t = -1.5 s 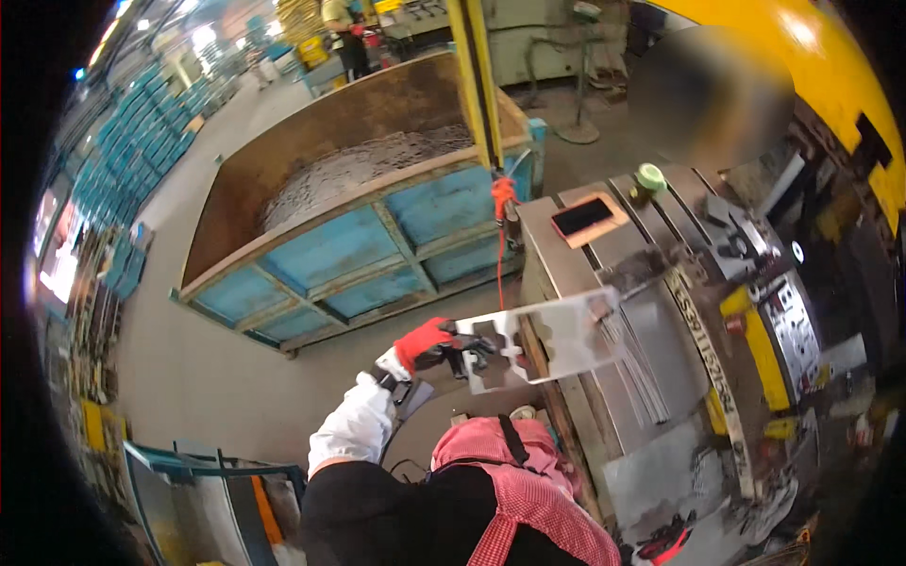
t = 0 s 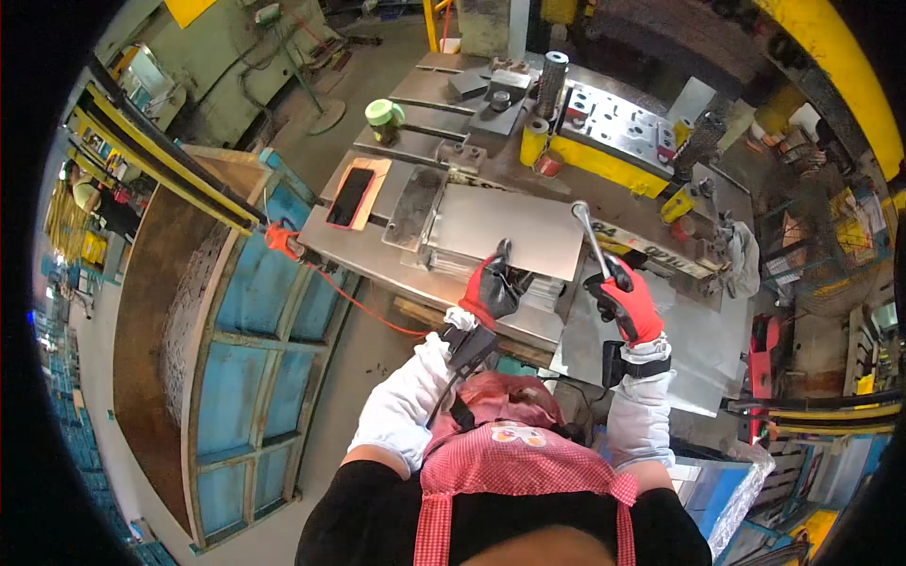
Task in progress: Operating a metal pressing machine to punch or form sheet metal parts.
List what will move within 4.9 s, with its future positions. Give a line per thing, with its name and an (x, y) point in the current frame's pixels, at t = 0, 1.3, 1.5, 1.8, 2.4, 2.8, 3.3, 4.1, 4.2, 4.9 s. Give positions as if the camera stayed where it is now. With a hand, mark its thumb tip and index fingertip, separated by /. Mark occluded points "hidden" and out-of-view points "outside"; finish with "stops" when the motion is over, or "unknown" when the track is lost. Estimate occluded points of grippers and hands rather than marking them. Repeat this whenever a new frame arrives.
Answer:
metal pickup tool with round tip: (595, 243) (653, 256) (657, 254) (684, 303) (692, 357) (693, 358) (694, 357) (691, 355) (686, 350) (702, 353)
rectangular metal sheet: (507, 231) (629, 162) (630, 162) (623, 163) (628, 163) (624, 162) (625, 162) (615, 152) (592, 147) (625, 160)
left hand: (499, 252)/(515, 247) (595, 205)/(613, 211) (599, 199)/(615, 209) (594, 192)/(608, 197) (593, 182)/(603, 188) (586, 180)/(597, 188) (594, 186)/(603, 186) (601, 191)/(609, 196) (590, 191)/(590, 188) (593, 184)/(608, 191)
right hand: (602, 289)/(603, 260) (654, 305)/(653, 274) (658, 300)/(654, 277) (671, 338)/(675, 315) (674, 373)/(673, 373) (675, 374)/(676, 369) (676, 372)/(674, 379) (679, 375)/(680, 372) (676, 373)/(677, 370) (680, 368)/(683, 356)

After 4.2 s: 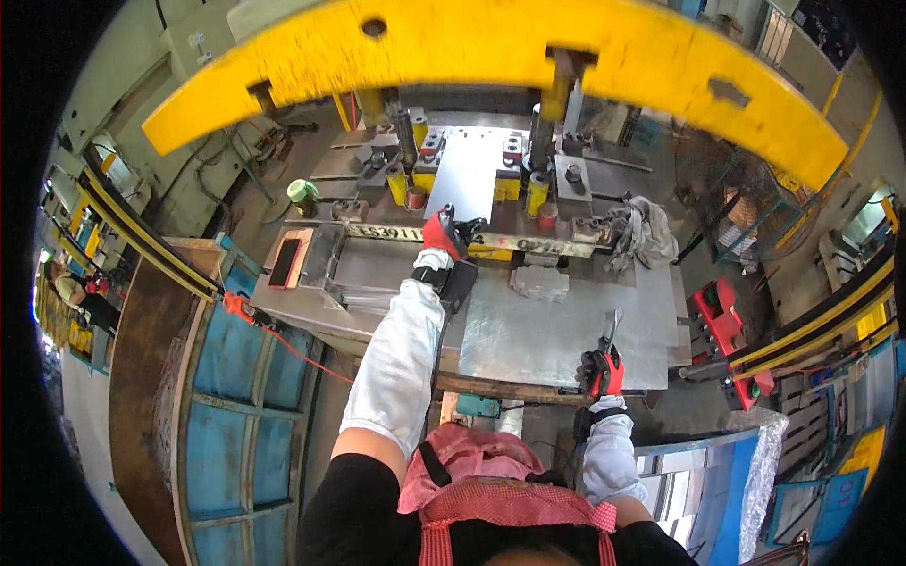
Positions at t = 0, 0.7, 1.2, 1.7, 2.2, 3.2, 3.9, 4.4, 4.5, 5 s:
metal pickup tool with round tip: (612, 333) (625, 328) (517, 159) (582, 309) (593, 327) (616, 340) stops
rectangular metal sheet: (464, 175) (493, 178) (496, 179) (485, 189) (497, 166) stops
left hand: (475, 212)/(478, 211) (473, 205)/(489, 208) (481, 212)/(498, 216) (466, 222)/(482, 220) (487, 192)/(503, 196) (383, 337)/(371, 314) (381, 335)/(380, 315) stops
right hand: (607, 356)/(610, 355) (604, 348)/(608, 337) (522, 175)/(517, 179) (574, 336)/(576, 320) (583, 351)/(587, 338) (602, 356)/(604, 351) stops

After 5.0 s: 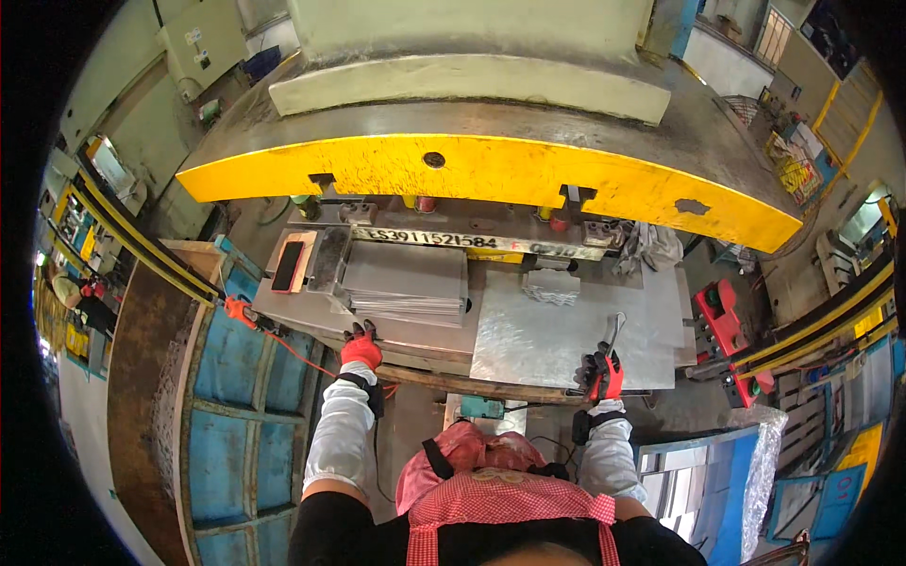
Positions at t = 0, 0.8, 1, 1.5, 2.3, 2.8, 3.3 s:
metal pickup tool with round tip: (614, 335) (612, 334) (614, 333) (501, 156) (574, 310) (578, 292) (494, 313)
rectangular metal sheet: (481, 161) (481, 161) (481, 161) (481, 161) (486, 164) (425, 247) (455, 310)
left hand: (373, 346)/(370, 323) (372, 347)/(367, 327) (377, 348)/(369, 326) (379, 355)/(372, 333) (484, 194)/(498, 194) (379, 218)/(380, 205) (420, 244)/(433, 241)
right hand: (601, 355)/(603, 347) (600, 357)/(600, 349) (598, 360)/(604, 346) (511, 178)/(506, 182) (573, 340)/(573, 327) (569, 342)/(576, 309) (511, 362)/(508, 323)

